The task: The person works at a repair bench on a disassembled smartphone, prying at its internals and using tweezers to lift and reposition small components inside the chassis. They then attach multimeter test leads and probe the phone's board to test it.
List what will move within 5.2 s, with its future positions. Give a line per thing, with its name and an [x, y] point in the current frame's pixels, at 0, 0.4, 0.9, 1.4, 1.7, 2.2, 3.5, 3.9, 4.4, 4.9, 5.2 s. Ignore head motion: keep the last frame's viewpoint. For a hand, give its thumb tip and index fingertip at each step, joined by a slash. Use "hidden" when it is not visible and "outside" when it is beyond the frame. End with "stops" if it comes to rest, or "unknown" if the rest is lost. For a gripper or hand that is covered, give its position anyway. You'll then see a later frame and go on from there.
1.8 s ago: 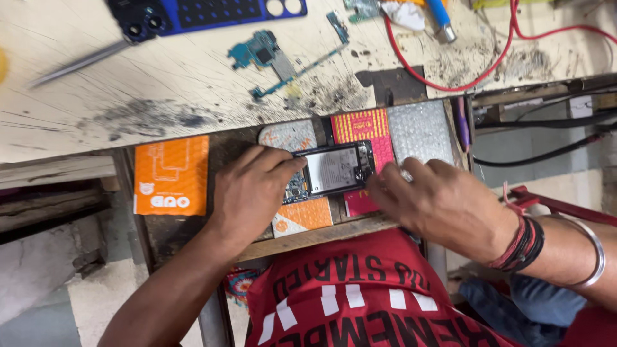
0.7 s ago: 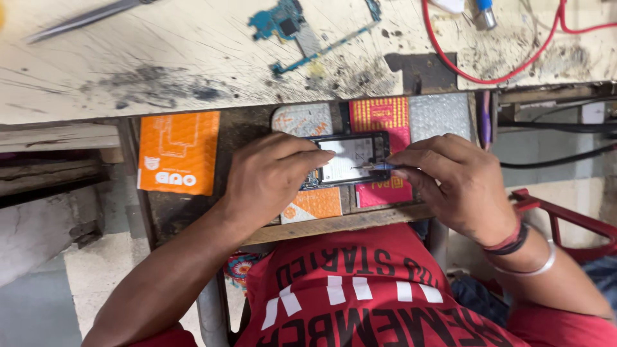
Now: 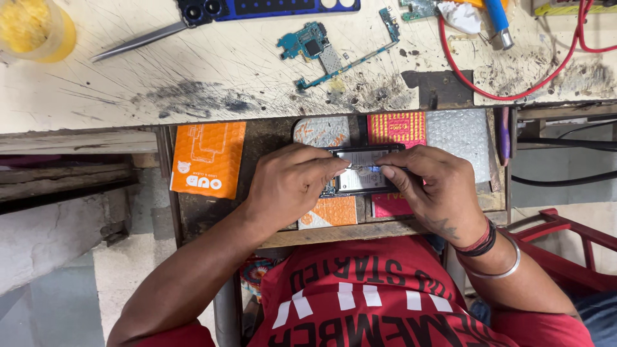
opened smartphone chassis: [357, 171] [353, 169] [343, 167] [343, 167] [343, 167] [343, 167] [357, 159] [320, 104] [326, 110] [346, 120] [352, 123]
small blue precision screwdriver: [376, 168] [390, 157] [416, 144] [414, 144] [423, 140] [419, 135] hidden [449, 157] stops
small black speaker module: [397, 168] [397, 168] [397, 168] [397, 168] [397, 168] [397, 168] [418, 176] [374, 175] [347, 174] [347, 180] [352, 189]
left hand: [331, 172]/[343, 165] [317, 162]/[328, 150] outside outside outside [340, 178]/[335, 161] [348, 208]/[290, 128] [294, 139]/[344, 50] [301, 134]/[356, 68] [323, 133]/[376, 122] [327, 140]/[378, 135]
right hand: [385, 170]/[383, 160] [402, 160]/[401, 152] [423, 147]/[426, 139] [420, 148]/[420, 140] [424, 142]/[427, 132] [422, 144]/[425, 126] [421, 161]/[408, 145] [362, 169]/[390, 119] [363, 171]/[369, 152] [359, 179]/[371, 157] [361, 187]/[374, 174]

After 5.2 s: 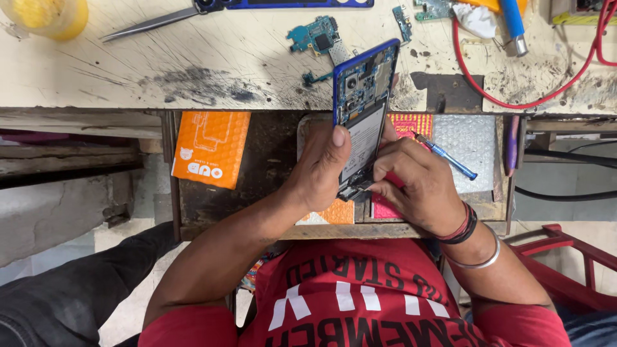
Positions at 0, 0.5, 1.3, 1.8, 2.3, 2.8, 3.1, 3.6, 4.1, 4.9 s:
opened smartphone chassis: [362, 120] [336, 113] [304, 101] [330, 110] [378, 143] [385, 144] [389, 146] [380, 142] [386, 146] [387, 145]
small black speaker module: [358, 188] [427, 141] [408, 71] stops
left hand: [336, 136]/[387, 136] [299, 121]/[373, 81] [268, 102]/[333, 50] [298, 110]/[361, 75] [336, 135]/[393, 147] [358, 142]/[389, 163] [362, 144]/[395, 148] [346, 135]/[388, 155] [355, 136]/[392, 162] [358, 136]/[396, 164]
right hand: [366, 187]/[380, 174] [430, 147]/[450, 145] [436, 103]/[432, 90] [398, 146]/[402, 138] [398, 138]/[406, 126] [401, 136]/[407, 128] [396, 132]/[413, 130] [401, 130]/[415, 123] [393, 137]/[406, 129] [392, 135]/[406, 129]

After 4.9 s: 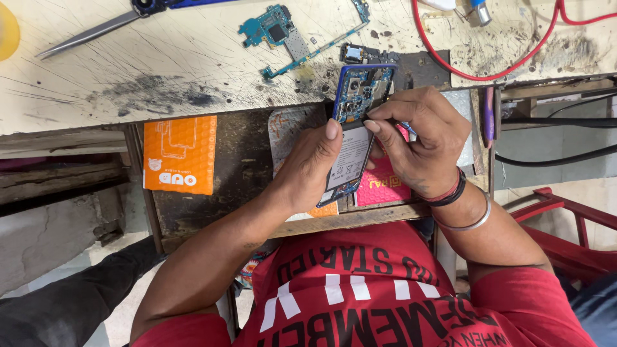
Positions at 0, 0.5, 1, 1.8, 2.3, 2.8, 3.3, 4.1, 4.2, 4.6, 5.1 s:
opened smartphone chassis: [357, 133] [355, 134] [356, 134] [342, 124] [345, 126] [349, 130] [357, 136] [360, 138] stops
left hand: [328, 126]/[374, 149] [335, 130]/[368, 143] [341, 133]/[365, 133] [297, 117]/[367, 117] [300, 119]/[370, 121] [309, 122]/[374, 133] [330, 132]/[347, 155] [345, 141]/[368, 123] [347, 141]/[367, 123] [349, 142]/[367, 118] [351, 142]/[371, 118]
right hand: [366, 120]/[379, 112] [367, 121]/[379, 113] [365, 120]/[378, 114] [375, 126]/[388, 119] [374, 128]/[385, 116] [375, 127]/[384, 117] [365, 134]/[375, 122] [362, 135]/[371, 124] [361, 135]/[369, 125] [361, 134]/[373, 127] [362, 132]/[375, 127]

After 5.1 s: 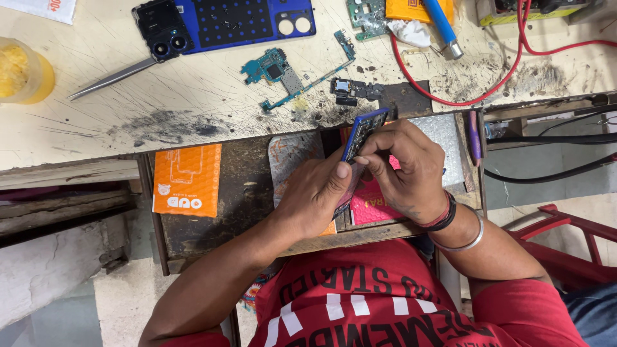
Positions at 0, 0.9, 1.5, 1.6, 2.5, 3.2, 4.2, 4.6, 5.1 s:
opened smartphone chassis: [358, 159] [356, 159] [355, 159] [352, 160] [355, 162] [352, 163] [377, 167] [378, 173] [372, 158]
metal tweezers: [113, 78] [113, 78] [113, 78] [113, 78] [113, 78] [113, 78] [113, 78] [130, 53] [156, 15]
left hand: [346, 165]/[366, 141] [348, 148]/[375, 155] [354, 154]/[362, 158] [353, 153]/[363, 155] [359, 159]/[363, 159] [351, 154]/[361, 161] [389, 135]/[383, 133] [392, 137]/[390, 117] [381, 131]/[381, 121]
right hand: [358, 155]/[369, 150] [375, 156]/[380, 149] [369, 150]/[374, 141] [367, 151]/[372, 141] [364, 149]/[378, 144] [363, 151]/[373, 145] [305, 111]/[290, 95] [166, 82]/[163, 69] [191, 52]/outside

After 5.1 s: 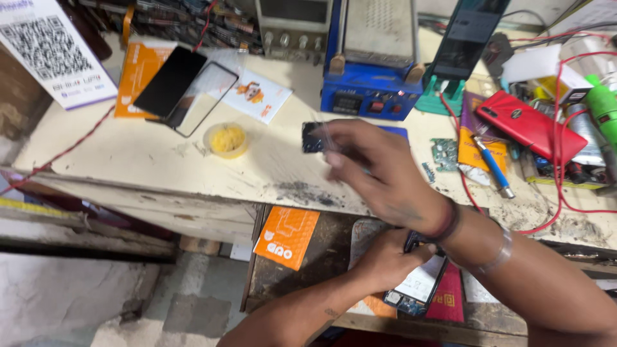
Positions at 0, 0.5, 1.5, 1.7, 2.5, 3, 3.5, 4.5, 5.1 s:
opened smartphone chassis: [421, 273] [397, 243] [378, 243] [381, 247] [381, 249] [383, 249] [381, 244] stops
metal tweezers: [326, 140] [497, 240] [479, 220] [478, 227] [474, 246] [470, 236] [474, 242] [463, 268] [472, 239]
left hand: [433, 250]/[432, 242] [405, 232]/[407, 232] [383, 228]/[387, 229] [386, 231]/[390, 232] [386, 234]/[391, 234] [386, 232]/[392, 233] [384, 231]/[388, 231] stops
right hand: [331, 160]/[328, 132] [460, 219]/[458, 204] [448, 223]/[459, 216] [443, 229]/[458, 222] [433, 239]/[449, 236] [441, 233]/[450, 229] [440, 239]/[454, 234] [425, 245]/[443, 245] [435, 236]/[446, 231]

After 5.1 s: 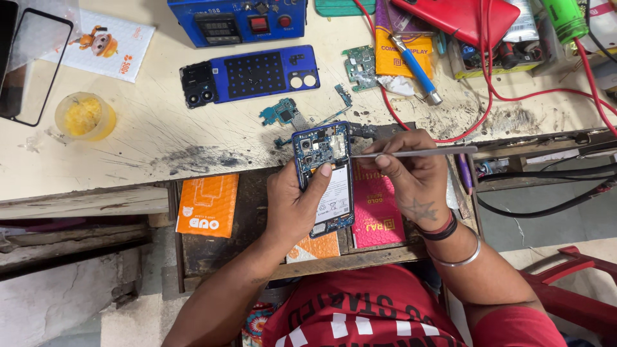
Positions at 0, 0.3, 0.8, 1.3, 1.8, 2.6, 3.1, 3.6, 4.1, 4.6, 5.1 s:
opened smartphone chassis: [324, 179] [325, 179] [326, 180] [345, 198] [346, 212] [344, 225] [343, 226] [345, 226] [344, 224] [355, 207] [339, 175]
metal tweezers: [415, 152] [409, 142] [400, 141] [419, 169] [406, 193] [399, 171] [402, 170] [399, 172] [404, 167] [428, 167] hidden
left hand: [328, 166]/[328, 163] [328, 166]/[330, 163] [329, 167]/[332, 164] [354, 184]/[350, 179] [362, 199]/[358, 186] [363, 214]/[357, 204] [364, 215]/[359, 205] [364, 217]/[353, 211] [363, 213]/[357, 203] [350, 183]/[364, 186] [309, 157]/[331, 154]
right hand: [378, 158]/[389, 149] [387, 147]/[391, 141] [389, 143]/[389, 137] [385, 177]/[399, 165] [370, 195]/[376, 189] [372, 187]/[374, 186] [371, 187]/[373, 186] [372, 189]/[373, 190] [375, 186]/[376, 183] [398, 174]/[407, 165] [399, 152]/[389, 149]

